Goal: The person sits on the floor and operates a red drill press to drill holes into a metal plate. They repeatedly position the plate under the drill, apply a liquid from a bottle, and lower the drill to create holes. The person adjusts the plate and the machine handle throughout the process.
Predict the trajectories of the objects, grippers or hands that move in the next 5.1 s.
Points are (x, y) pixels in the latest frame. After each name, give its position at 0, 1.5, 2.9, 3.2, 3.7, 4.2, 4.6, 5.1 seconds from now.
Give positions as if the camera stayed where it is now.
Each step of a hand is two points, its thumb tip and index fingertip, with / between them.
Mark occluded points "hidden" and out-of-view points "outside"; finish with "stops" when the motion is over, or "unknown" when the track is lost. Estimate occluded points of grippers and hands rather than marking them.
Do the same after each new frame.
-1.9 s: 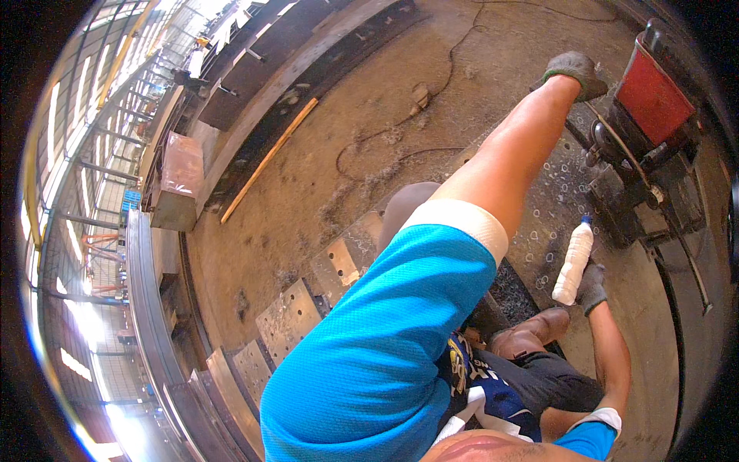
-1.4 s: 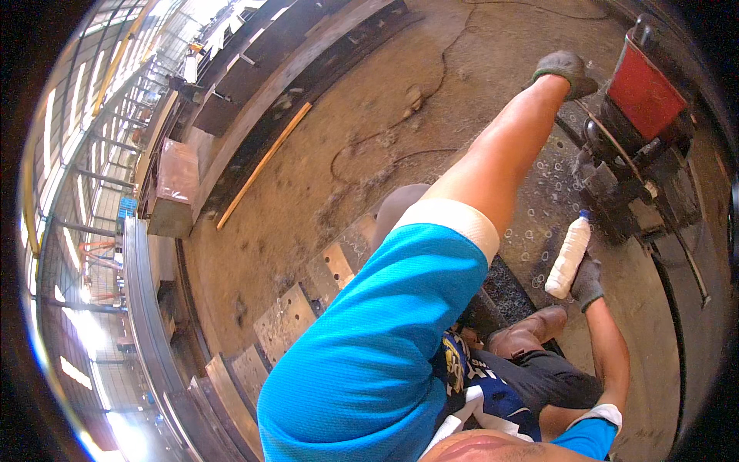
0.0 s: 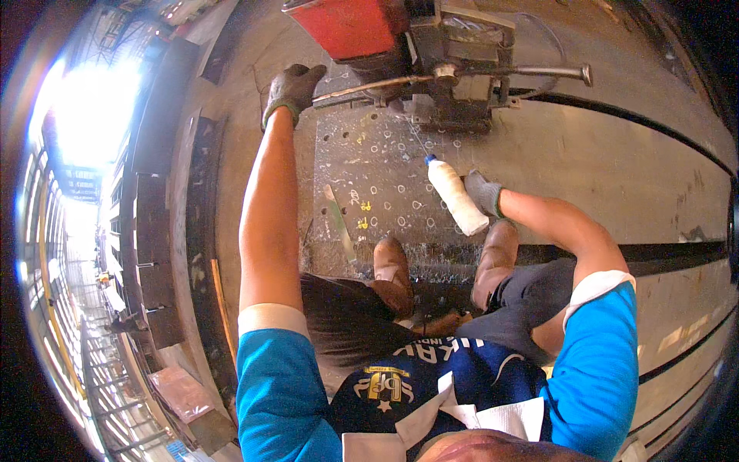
left hand: (322, 72)/(310, 75) (332, 70)/(321, 79) (337, 68)/(324, 79) (324, 74)/(312, 81) stops
right hand: (450, 173)/(436, 182) (460, 169)/(446, 182) (464, 169)/(452, 175) (457, 173)/(441, 184) (454, 181)/(442, 196) (451, 180)/(438, 190) (454, 178)/(441, 187) (454, 176)/(443, 186)

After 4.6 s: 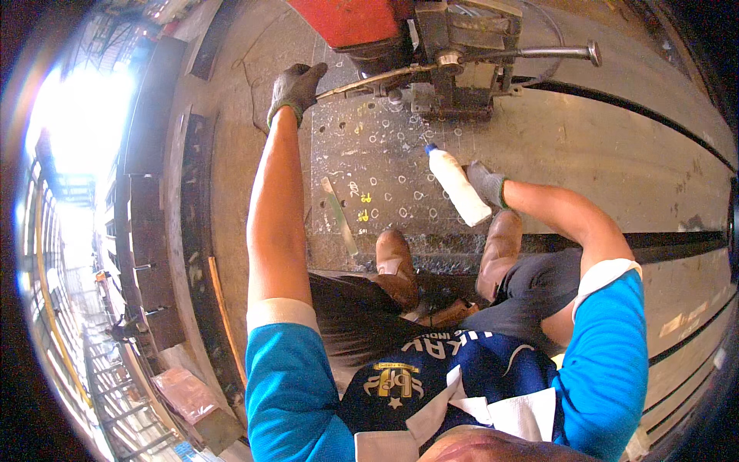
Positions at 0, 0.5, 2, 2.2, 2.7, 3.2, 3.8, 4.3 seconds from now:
white plastic bottle with blue cap: (458, 186) (460, 188) (441, 184) (441, 184) (432, 180) (444, 183) (455, 191) (454, 189)
drill press feed handle: (436, 65) (437, 67) (399, 59) (397, 60) (391, 59) (403, 62) (424, 64) (425, 65)
left hand: (325, 68)/(311, 77) (326, 69)/(312, 76) (313, 68)/(305, 75) (311, 69)/(304, 77) (305, 72)/(301, 77) (310, 74)/(308, 78) (325, 73)/(316, 81) (325, 75)/(317, 82)
right hand: (454, 169)/(441, 178) (455, 167)/(443, 177) (431, 159)/(424, 165) (433, 161)/(427, 167) (441, 167)/(435, 172) (432, 164)/(429, 168) (447, 176)/(444, 179) (446, 177)/(444, 179)

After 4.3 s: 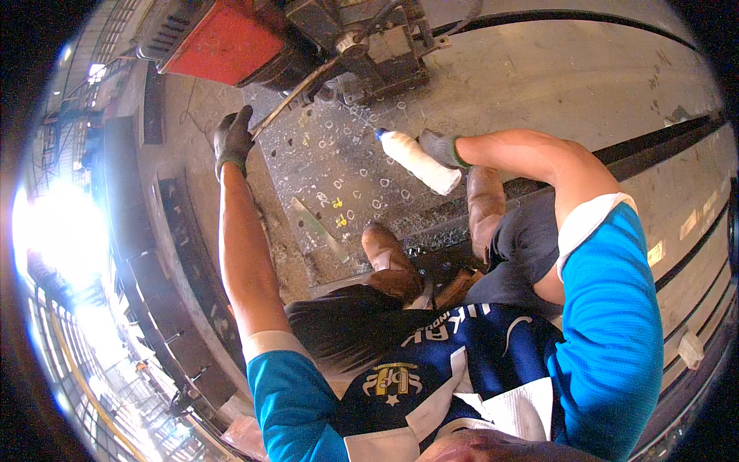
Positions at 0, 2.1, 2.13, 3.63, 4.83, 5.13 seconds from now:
drill press feed handle: (339, 55) (342, 54) (337, 56) (339, 54) (321, 58) (321, 58)
flat metal strip: (319, 229) (319, 229) (319, 229) (319, 229) (318, 226) (304, 222)
left hand: (249, 108)/(246, 116) (254, 109)/(252, 118) (253, 110)/(251, 118) (259, 106)/(256, 114) (346, 267)/(335, 274) (328, 241)/(322, 245)
right hand: (406, 153)/(406, 156) (409, 155)/(409, 160) (409, 156)/(409, 160) (415, 158)/(416, 158) (432, 152)/(432, 148) (434, 154)/(434, 150)

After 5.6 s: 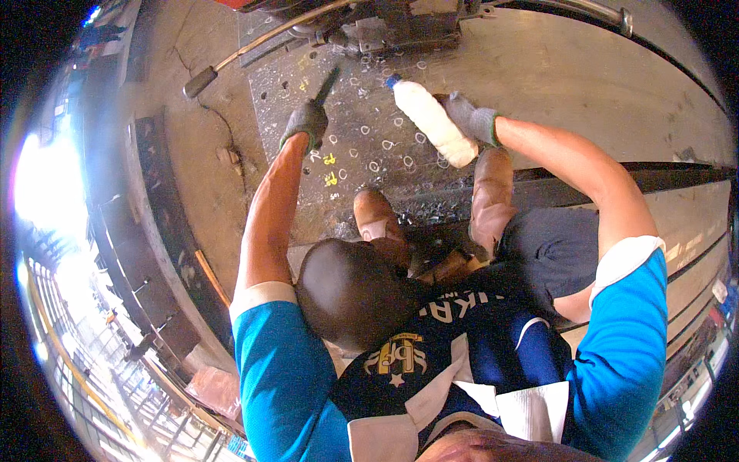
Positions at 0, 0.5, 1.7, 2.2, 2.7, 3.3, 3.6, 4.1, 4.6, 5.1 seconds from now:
white plastic bottle with blue cap: (433, 121) (422, 115) (424, 125) (417, 117) (421, 119) (424, 119) (420, 120) (427, 118) (427, 117) (419, 115)
drill press feed handle: (358, 2) (358, 2) (358, 2) (375, 1) (378, 2) outside outside outside stops
flat metal strip: (324, 92) (223, 220) (324, 172) stops
left hand: (320, 114)/(321, 118) (252, 226)/(250, 223) (228, 129)/(193, 134) (251, 96)/(243, 83) (260, 90)/(260, 68) (259, 88)/(260, 64) (258, 90)/(261, 66) (264, 88)/(266, 65) (264, 87)/(270, 65) (271, 85)/(272, 65)
right hand: (432, 109)/(424, 106) (414, 110)/(409, 108) (410, 104)/(402, 116) (409, 109)/(404, 112) (408, 114)/(404, 113) (413, 123)/(407, 118) (417, 126)/(407, 117) (427, 118)/(422, 116) (423, 118)/(415, 120) (419, 107)/(408, 109)

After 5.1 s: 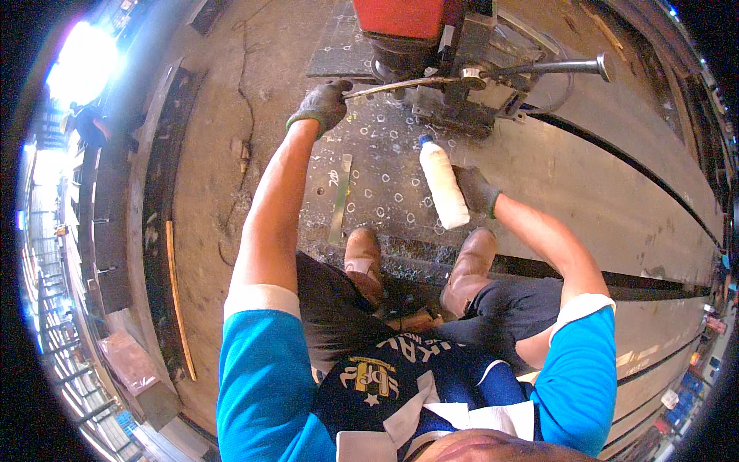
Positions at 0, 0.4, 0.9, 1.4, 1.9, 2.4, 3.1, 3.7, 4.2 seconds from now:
right hand: (446, 176)/(435, 175) (446, 174)/(434, 179) (437, 187)/(428, 188) (436, 184)/(428, 183) (436, 178)/(426, 187) (437, 176)/(428, 180) (443, 192)/(440, 184) (448, 184)/(437, 180) (448, 184)/(436, 183)

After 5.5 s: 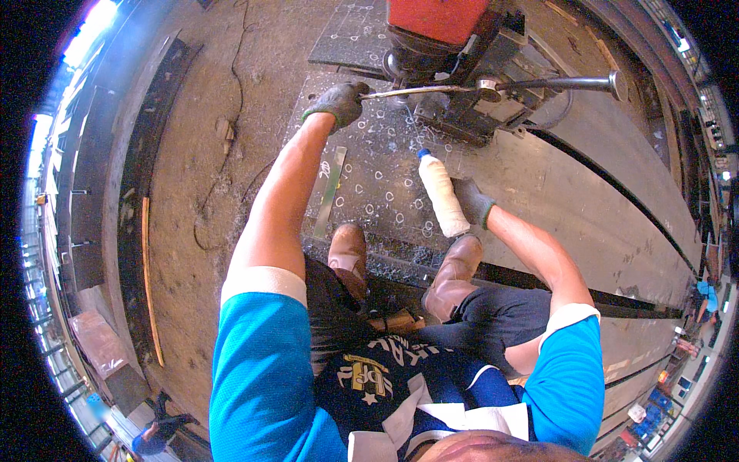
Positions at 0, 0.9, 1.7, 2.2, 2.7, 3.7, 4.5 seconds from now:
left hand: (353, 102)/(368, 90) (353, 103)/(369, 91) (359, 102)/(372, 93) (357, 105)/(371, 94) (358, 107)/(370, 97) (365, 109)/(373, 103) (369, 114)/(377, 105)

